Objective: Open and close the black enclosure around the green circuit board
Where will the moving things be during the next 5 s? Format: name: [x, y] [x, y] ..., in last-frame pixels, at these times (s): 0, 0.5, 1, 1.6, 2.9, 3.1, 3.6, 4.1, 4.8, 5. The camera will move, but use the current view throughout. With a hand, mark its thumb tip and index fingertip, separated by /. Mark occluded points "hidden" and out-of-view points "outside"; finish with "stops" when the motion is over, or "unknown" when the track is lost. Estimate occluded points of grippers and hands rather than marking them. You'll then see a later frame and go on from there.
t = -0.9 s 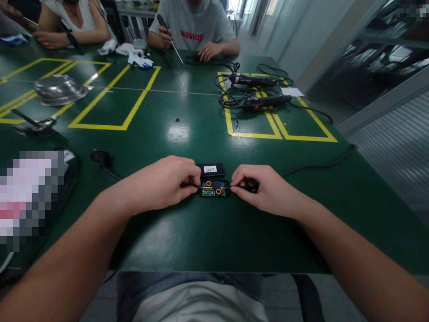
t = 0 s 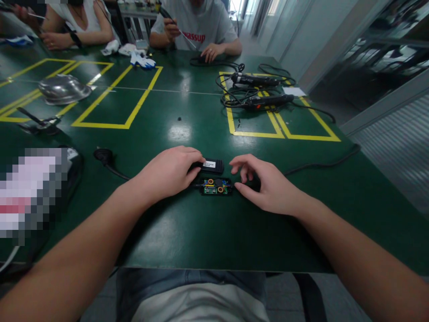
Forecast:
black enclosure cover with white label: [209, 165] [217, 177] [217, 183] [211, 164] [211, 167] [211, 167] [210, 167] [210, 166] [218, 184] [218, 184]
left hand: [198, 169]/[203, 167] [204, 185]/[216, 169] [205, 191]/[217, 181] [200, 174]/[203, 165] [195, 189]/[195, 191] [199, 185]/[198, 186] [200, 170]/[207, 162] [198, 171]/[207, 160] [206, 192]/[215, 182] [206, 193]/[216, 182]
right hand: [236, 184]/[229, 169] [234, 190]/[227, 164] [227, 195]/[225, 184] [230, 190]/[234, 181] [235, 186]/[236, 189] [236, 187]/[236, 189] [235, 186]/[236, 188] [237, 187]/[236, 180] [230, 194]/[227, 183] [231, 194]/[227, 183]

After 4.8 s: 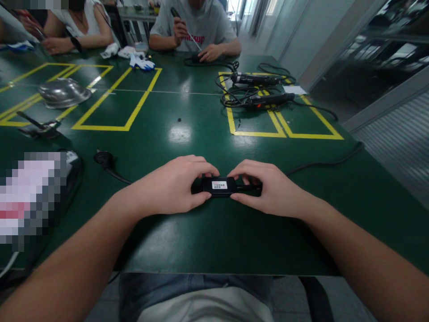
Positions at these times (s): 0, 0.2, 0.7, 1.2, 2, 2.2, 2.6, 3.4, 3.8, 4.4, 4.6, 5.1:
black enclosure cover with white label: [219, 185] [219, 185] [219, 186] [219, 186] [220, 186] [219, 186] [219, 186] [219, 186] [220, 173] [214, 167] stops
left hand: [207, 193]/[217, 183] [207, 194]/[217, 183] [208, 196]/[218, 184] [207, 196]/[217, 184] [208, 197]/[218, 184] [208, 197]/[218, 184] [209, 197]/[216, 185] [210, 196]/[212, 187] [212, 181]/[218, 166] [202, 172]/[209, 166] [206, 176]/[206, 170] [207, 189]/[200, 189]
right hand: [232, 195]/[228, 184] [232, 195]/[228, 184] [232, 196]/[227, 184] [233, 195]/[227, 184] [234, 195]/[228, 184] [234, 196]/[228, 184] [234, 195]/[228, 184] [233, 197]/[228, 185] [232, 183]/[228, 173] [233, 180]/[232, 169] [233, 189]/[235, 184] [233, 190]/[236, 188]

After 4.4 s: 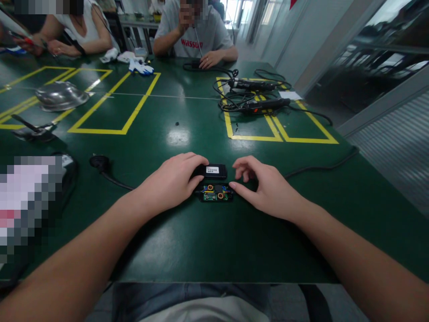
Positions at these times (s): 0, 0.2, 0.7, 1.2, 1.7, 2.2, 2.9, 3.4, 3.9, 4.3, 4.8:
black enclosure cover with white label: [212, 171] [213, 171] [212, 170] [212, 170] [213, 170] [219, 189] [218, 192] [218, 192] [210, 172] stops
left hand: [201, 176]/[207, 170] [204, 181]/[204, 174] [205, 193]/[198, 194] [200, 185]/[204, 186] [201, 178]/[210, 161] [205, 198]/[218, 188] [203, 200]/[217, 191] [206, 201]/[218, 191] [202, 177]/[201, 178] [201, 196]/[198, 199] [194, 192]/[196, 198]
right hand: [232, 185]/[231, 173] [232, 194]/[234, 188] [231, 194]/[235, 193] [237, 192]/[239, 194] [238, 189]/[232, 170] [230, 201]/[228, 189] [230, 204]/[229, 192] [229, 204]/[229, 189] [235, 197]/[236, 192] [232, 196]/[233, 195] [236, 194]/[239, 197]

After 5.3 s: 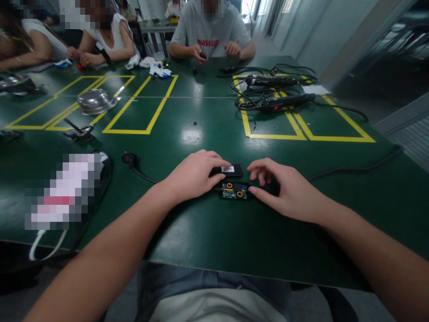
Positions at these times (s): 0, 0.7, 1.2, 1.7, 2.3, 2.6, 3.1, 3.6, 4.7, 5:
black enclosure cover with white label: [228, 170] [236, 189] [236, 186] [227, 170] [227, 169] [227, 169] [227, 169] [228, 170] [235, 187] [235, 187]
left hand: [223, 173]/[231, 169] [228, 199]/[235, 187] [230, 194]/[237, 183] [223, 175]/[223, 175] [216, 189]/[215, 192] [213, 192]/[212, 197] [211, 192]/[212, 195] [218, 178]/[220, 183] [224, 197]/[233, 185] [224, 197]/[233, 185]
right hand: [250, 187]/[247, 175] [247, 200]/[246, 190] [246, 201]/[245, 180] [251, 195]/[252, 191] [254, 190]/[256, 191] [255, 192]/[258, 196] [254, 192]/[257, 196] [253, 191]/[254, 191] [247, 198]/[245, 187] [247, 198]/[245, 187]

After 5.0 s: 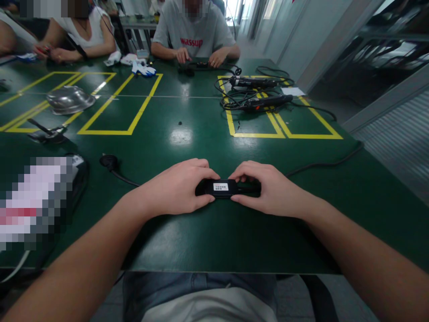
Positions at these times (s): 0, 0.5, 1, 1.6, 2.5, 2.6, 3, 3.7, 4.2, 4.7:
black enclosure cover with white label: [221, 187] [218, 171] [214, 171] [213, 172] stops
left hand: [211, 197]/[219, 184] [208, 179]/[217, 170] [205, 175]/[213, 171] [204, 192]/[200, 194] [200, 189]/[198, 190] [199, 190]/[197, 191] [196, 191]/[195, 193] [199, 192]/[196, 194] [191, 190]/[191, 192] [200, 175]/[210, 173]
right hand: [232, 197]/[231, 186] [231, 192]/[228, 171] [236, 192]/[237, 190] [235, 193]/[237, 192] [239, 189]/[238, 190] [239, 189]/[238, 190] [237, 190]/[239, 192] [239, 191]/[242, 193] [234, 191]/[235, 194] [230, 200]/[233, 189]

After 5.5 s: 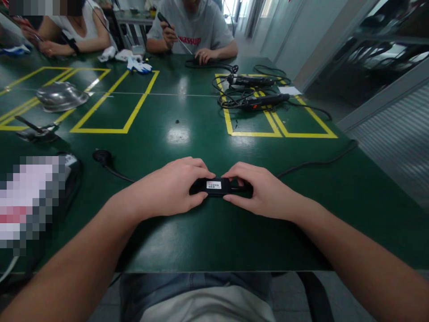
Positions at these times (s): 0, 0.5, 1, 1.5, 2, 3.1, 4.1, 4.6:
black enclosure cover with white label: [214, 185] [215, 187] [214, 186] [202, 167] [204, 169] [204, 169] [215, 185] [215, 186]
left hand: [205, 193]/[216, 184] [207, 195]/[214, 185] [208, 194]/[216, 184] [193, 175]/[198, 164] [196, 191]/[193, 192] [190, 190]/[194, 191] [209, 191]/[219, 182] [207, 194]/[217, 184]
right hand: [227, 197]/[223, 186] [227, 197]/[223, 185] [226, 198]/[224, 183] [233, 191]/[232, 190] [231, 191]/[231, 191] [233, 188]/[233, 191] [236, 194]/[227, 174] [228, 195]/[224, 184]

